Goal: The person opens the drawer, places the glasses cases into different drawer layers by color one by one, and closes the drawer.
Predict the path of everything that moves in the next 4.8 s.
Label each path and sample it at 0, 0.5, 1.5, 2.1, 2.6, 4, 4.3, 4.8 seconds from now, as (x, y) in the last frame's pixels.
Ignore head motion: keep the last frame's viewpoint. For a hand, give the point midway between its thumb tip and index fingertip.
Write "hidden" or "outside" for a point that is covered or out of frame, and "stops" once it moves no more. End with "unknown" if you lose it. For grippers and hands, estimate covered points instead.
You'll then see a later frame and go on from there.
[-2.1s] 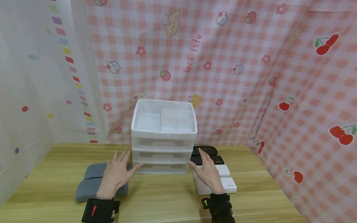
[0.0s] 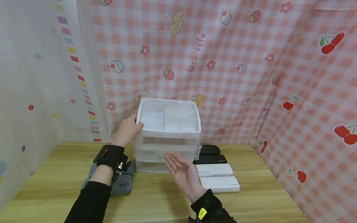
clear plastic drawer: (167, 149) (167, 156) (167, 161) stops
white rectangular glasses case: (219, 184) (219, 184) (219, 184) (219, 184) (217, 185) (171, 147) (167, 154) (164, 151)
right hand: (174, 154) (174, 167) (179, 182) (213, 182) (215, 181) (174, 145) (169, 150) (164, 150)

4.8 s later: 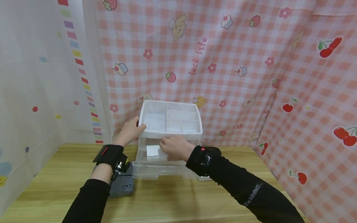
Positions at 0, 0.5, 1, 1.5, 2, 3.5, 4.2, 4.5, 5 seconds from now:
white rectangular glasses case: (166, 152) (162, 146) (165, 145) (162, 147) stops
white glasses case with curved flap: (206, 178) (206, 178) (206, 178) (206, 178) (215, 173) (226, 148) (185, 149) (171, 155) (164, 159)
right hand: (166, 151) (167, 147) (185, 144) (206, 148) (210, 170) (226, 147) (189, 143) (177, 148) (168, 155)

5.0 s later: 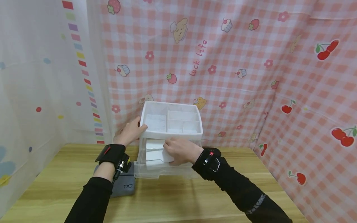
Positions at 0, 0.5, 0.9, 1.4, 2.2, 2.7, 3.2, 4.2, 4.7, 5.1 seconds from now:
clear plastic drawer: (170, 164) (170, 164) (170, 164) (170, 162) (171, 150) (170, 145) stops
clear plastic drawer: hidden hidden hidden hidden (167, 159) (167, 159) (167, 159) (168, 161) (168, 164) (168, 167)
right hand: (169, 155) (167, 154) (168, 160) (168, 170) (169, 152) (169, 144) (172, 152) (174, 159) (174, 165) (174, 171)

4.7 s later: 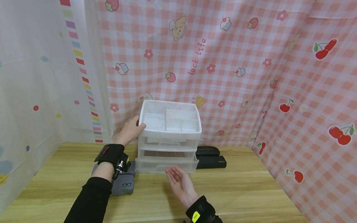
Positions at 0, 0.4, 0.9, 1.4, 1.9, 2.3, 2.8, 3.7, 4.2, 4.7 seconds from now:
clear plastic drawer: (167, 162) (167, 166) (166, 171) stops
black rectangular glasses case: (211, 162) (211, 162) (211, 162) (211, 162) (211, 162) (211, 162) (210, 162) (211, 165) (212, 171) (214, 163)
right hand: (173, 163) (173, 169) (173, 176) (169, 185) (198, 152) (204, 146) (201, 159) (205, 164) (207, 169) (212, 161)

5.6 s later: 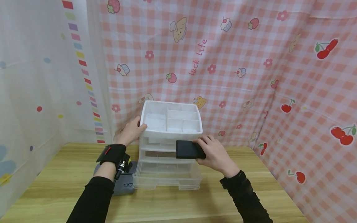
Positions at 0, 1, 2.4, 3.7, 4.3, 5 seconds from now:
black rectangular glasses case: (194, 150) (167, 164) (167, 158) stops
right hand: (193, 149) (166, 162) (169, 161) (204, 152) (201, 154) (202, 155)

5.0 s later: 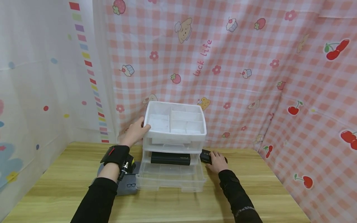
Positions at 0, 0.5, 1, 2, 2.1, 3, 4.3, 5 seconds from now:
black oval glasses case: (213, 158) (211, 161) (210, 164) (219, 154) (219, 154) (190, 159) (167, 172) (167, 171)
right hand: (206, 157) (207, 159) (208, 163) (221, 157) (221, 157) (193, 162) (171, 171) (171, 176)

